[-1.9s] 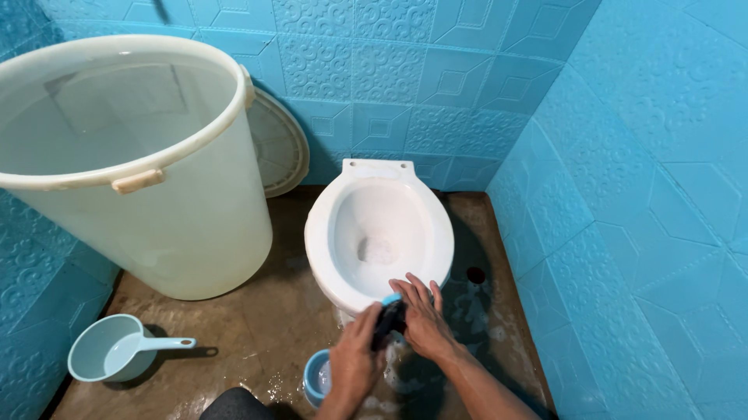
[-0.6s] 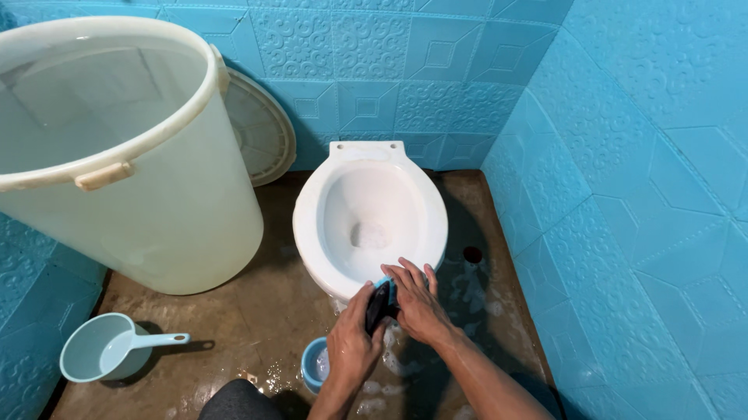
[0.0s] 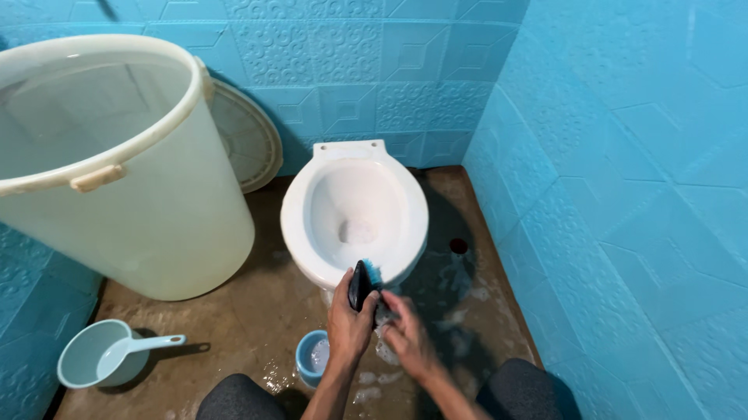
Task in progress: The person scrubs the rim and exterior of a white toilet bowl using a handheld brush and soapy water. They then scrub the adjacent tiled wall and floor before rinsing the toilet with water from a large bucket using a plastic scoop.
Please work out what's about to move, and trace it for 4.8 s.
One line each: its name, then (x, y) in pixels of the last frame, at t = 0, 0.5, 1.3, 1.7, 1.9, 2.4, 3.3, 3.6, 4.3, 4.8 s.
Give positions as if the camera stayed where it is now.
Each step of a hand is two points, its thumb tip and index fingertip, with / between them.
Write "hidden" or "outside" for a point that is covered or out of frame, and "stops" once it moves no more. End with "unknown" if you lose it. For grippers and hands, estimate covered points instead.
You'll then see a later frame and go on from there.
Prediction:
black scrub brush with blue bristles: (362, 285) (377, 299) (399, 277) (406, 270) (398, 275) (397, 275) (402, 259) (413, 243) (410, 249) (425, 215)
left hand: (375, 294)/(349, 271) (358, 308)/(353, 277) (371, 292)/(364, 268) (371, 292)/(367, 269) (361, 290)/(365, 264) (366, 294)/(364, 266) (365, 298)/(364, 268) (365, 299)/(366, 268) (368, 294)/(367, 267) (381, 295)/(371, 266)
right hand: (384, 326)/(385, 293) (377, 315)/(388, 280) (395, 292)/(405, 261) (399, 285)/(413, 256) (392, 288)/(403, 260) (395, 290)/(405, 261) (401, 275)/(410, 250) (410, 261)/(421, 238) (408, 265)/(417, 241) (422, 226)/(434, 207)

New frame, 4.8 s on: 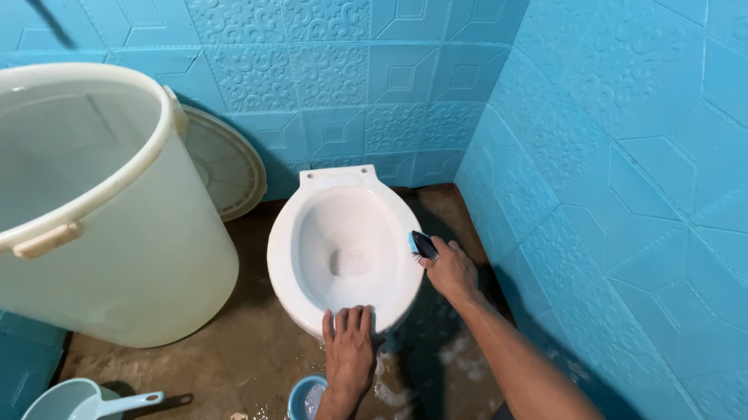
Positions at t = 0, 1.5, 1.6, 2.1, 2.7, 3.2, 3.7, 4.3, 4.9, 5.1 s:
black scrub brush with blue bristles: (423, 246) (438, 377) (443, 378) (427, 376) (403, 388) (448, 387) (462, 396) (490, 403) (494, 405) outside
left hand: (380, 339)/(367, 306) (371, 342)/(358, 307) (381, 353)/(364, 321) outside/(369, 413) outside/(366, 419) outside/(351, 417) outside/(356, 415) outside/(385, 417) outside/(393, 417) outside/(393, 418)
right hand: (420, 258)/(432, 237) (437, 396)/(455, 372) (436, 395)/(452, 371) (425, 394)/(438, 368) (402, 406)/(413, 381) (443, 409)/(451, 390) (458, 408)/(474, 392) (480, 414)/(494, 398) outside/(509, 400) outside

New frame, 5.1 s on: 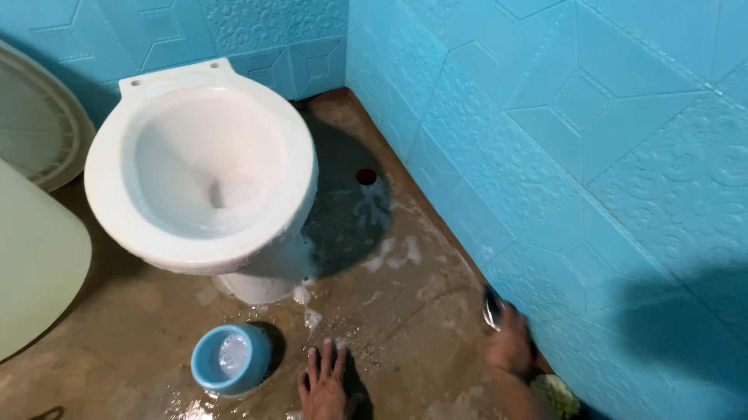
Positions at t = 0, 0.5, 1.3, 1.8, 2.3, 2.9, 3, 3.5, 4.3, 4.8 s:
black scrub brush with blue bristles: (493, 308) (379, 329) (252, 329) (289, 308) (344, 312) (322, 332) (313, 342) (304, 348) (387, 285) (338, 321)
left hand: (360, 405)/(341, 348) (345, 391)/(322, 351) (325, 378)/(303, 356) (322, 399)/(295, 364) (318, 401)/(291, 357) (325, 403)/(272, 364) (325, 401)/(271, 364) (323, 398)/(270, 358) (320, 393)/(285, 354) (331, 395)/(290, 348)
right hand: (488, 332)/(503, 305) (383, 345)/(394, 320) (233, 363)/(231, 351) (299, 326)/(292, 294) (355, 324)/(348, 301) (350, 354)/(331, 317) (339, 351)/(321, 325) (328, 362)/(308, 330) (395, 300)/(392, 273) (356, 331)/(351, 304)

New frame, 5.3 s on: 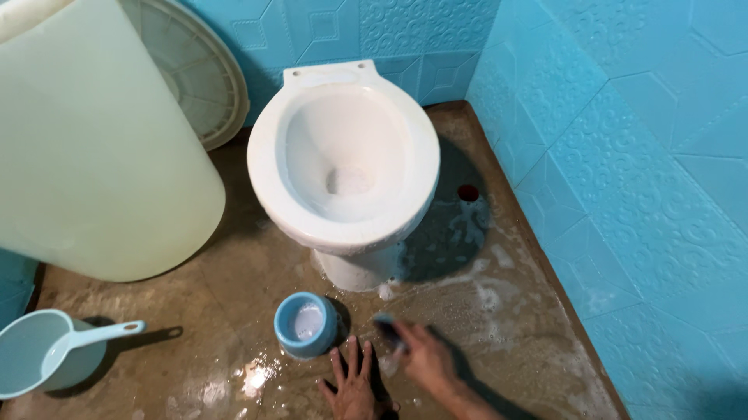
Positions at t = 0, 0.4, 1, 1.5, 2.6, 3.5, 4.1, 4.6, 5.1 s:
black scrub brush with blue bristles: (389, 333) (471, 279) (419, 296) (449, 327) (512, 364) (515, 327) (473, 316) (477, 315) (589, 315)
left hand: (395, 413)/(365, 341) (383, 407)/(366, 339) (391, 415)/(363, 342) (399, 404)/(378, 336) (426, 412)/(414, 347) (428, 408)/(412, 345) (478, 341)/(473, 329) (483, 321)/(467, 316) (602, 340)/(578, 316)
right hand: (404, 349)/(401, 319) (466, 292)/(476, 270) (426, 308)/(429, 284) (461, 347)/(465, 317) (508, 387)/(526, 358) (510, 346)/(523, 318) (481, 340)/(488, 318) (494, 353)/(493, 318) (571, 356)/(568, 345)

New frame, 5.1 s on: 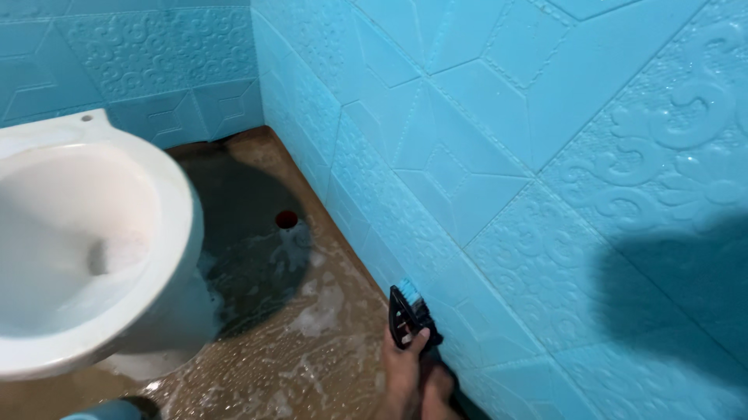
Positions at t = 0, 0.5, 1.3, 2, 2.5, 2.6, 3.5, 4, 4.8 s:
black scrub brush with blue bristles: (410, 315) (403, 318) (390, 305) (407, 326) (388, 316) (385, 306) (399, 294) (398, 292) (382, 299)
left hand: (423, 335)/(404, 318) (418, 329)/(402, 312) (403, 323)/(387, 306) (423, 340)/(395, 308) (405, 328)/(391, 310) (401, 322)/(384, 299) (409, 309)/(394, 292) (409, 305)/(390, 289) (391, 307)/(373, 291)
right hand: (422, 352)/(421, 341) (423, 349)/(423, 340) (419, 334)/(420, 317) (434, 337)/(426, 324) (427, 336)/(424, 319) (427, 338)/(423, 322) (414, 345)/(418, 335) (410, 332)/(416, 322) (403, 335)/(400, 325)

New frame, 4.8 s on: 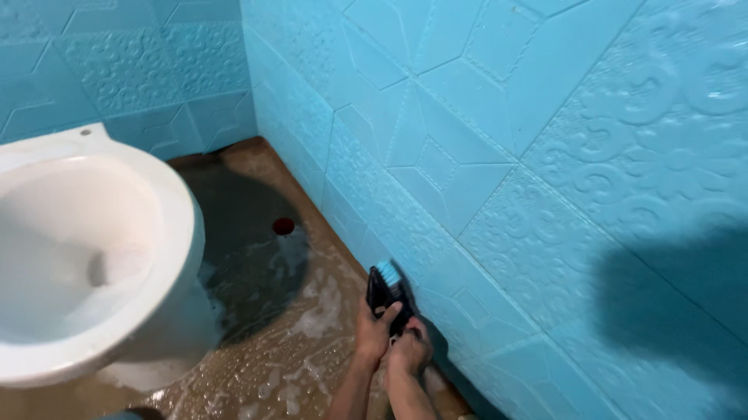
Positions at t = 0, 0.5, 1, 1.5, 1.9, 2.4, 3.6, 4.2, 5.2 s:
black scrub brush with blue bristles: (388, 295) (371, 299) (376, 304) (397, 299) (409, 301) (413, 309) (402, 286) (401, 301) (388, 286)
left hand: (397, 302)/(379, 288) (381, 311)/(371, 301) (383, 315)/(374, 304) (405, 313)/(394, 301) (419, 313)/(404, 296) (421, 323)/(406, 307) (410, 302)/(395, 288) (409, 310)/(394, 298) (398, 294)/(385, 279)
right hand: (409, 330)/(406, 321) (405, 329)/(403, 322) (409, 318)/(406, 315) (433, 318)/(425, 314) (436, 330)/(429, 323) (435, 336)/(423, 335) (427, 350)/(420, 344) (429, 340)/(422, 329) (424, 326)/(419, 311)

